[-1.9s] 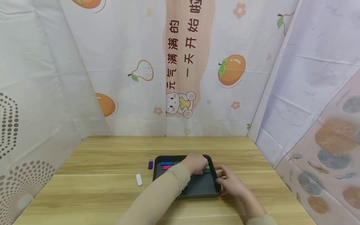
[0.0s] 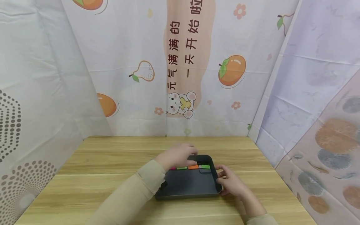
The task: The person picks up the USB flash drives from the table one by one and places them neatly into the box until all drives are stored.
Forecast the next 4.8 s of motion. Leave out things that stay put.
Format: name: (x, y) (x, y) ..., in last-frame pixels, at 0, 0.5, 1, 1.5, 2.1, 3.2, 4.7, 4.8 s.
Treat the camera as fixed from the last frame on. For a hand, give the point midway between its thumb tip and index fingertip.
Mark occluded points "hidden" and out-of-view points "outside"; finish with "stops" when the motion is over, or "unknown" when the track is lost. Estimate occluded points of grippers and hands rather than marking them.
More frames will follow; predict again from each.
white USB flash drive: (140, 180) (140, 180) (140, 180) (140, 180) (140, 180) (140, 181) (150, 164) (152, 163)
left hand: (196, 162) (183, 158) (167, 158) (149, 163) (137, 177) (136, 184) (144, 169) (147, 168)

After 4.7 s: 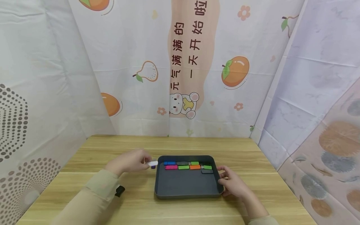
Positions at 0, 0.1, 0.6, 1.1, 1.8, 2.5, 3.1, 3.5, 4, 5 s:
white USB flash drive: (152, 163) (155, 163) (169, 161) (180, 158) (193, 159) (196, 167) (196, 171) stops
left hand: (147, 168) (149, 168) (164, 165) (175, 162) (188, 163) (191, 170) (191, 172) (191, 173) (191, 173) (182, 155)

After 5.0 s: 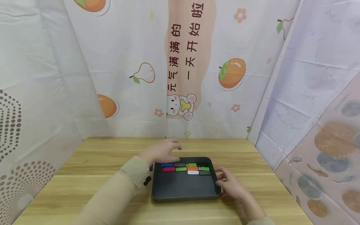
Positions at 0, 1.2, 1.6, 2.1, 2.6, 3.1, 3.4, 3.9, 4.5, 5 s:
purple USB flash drive: (151, 167) (151, 167) (150, 167) (142, 170) (142, 170) (142, 170) (141, 167) (148, 154) (171, 154) (181, 159)
left hand: (179, 157) (144, 165) (143, 170) (137, 172) (139, 173) (136, 173) (135, 171) (143, 159) (167, 158) (177, 162)

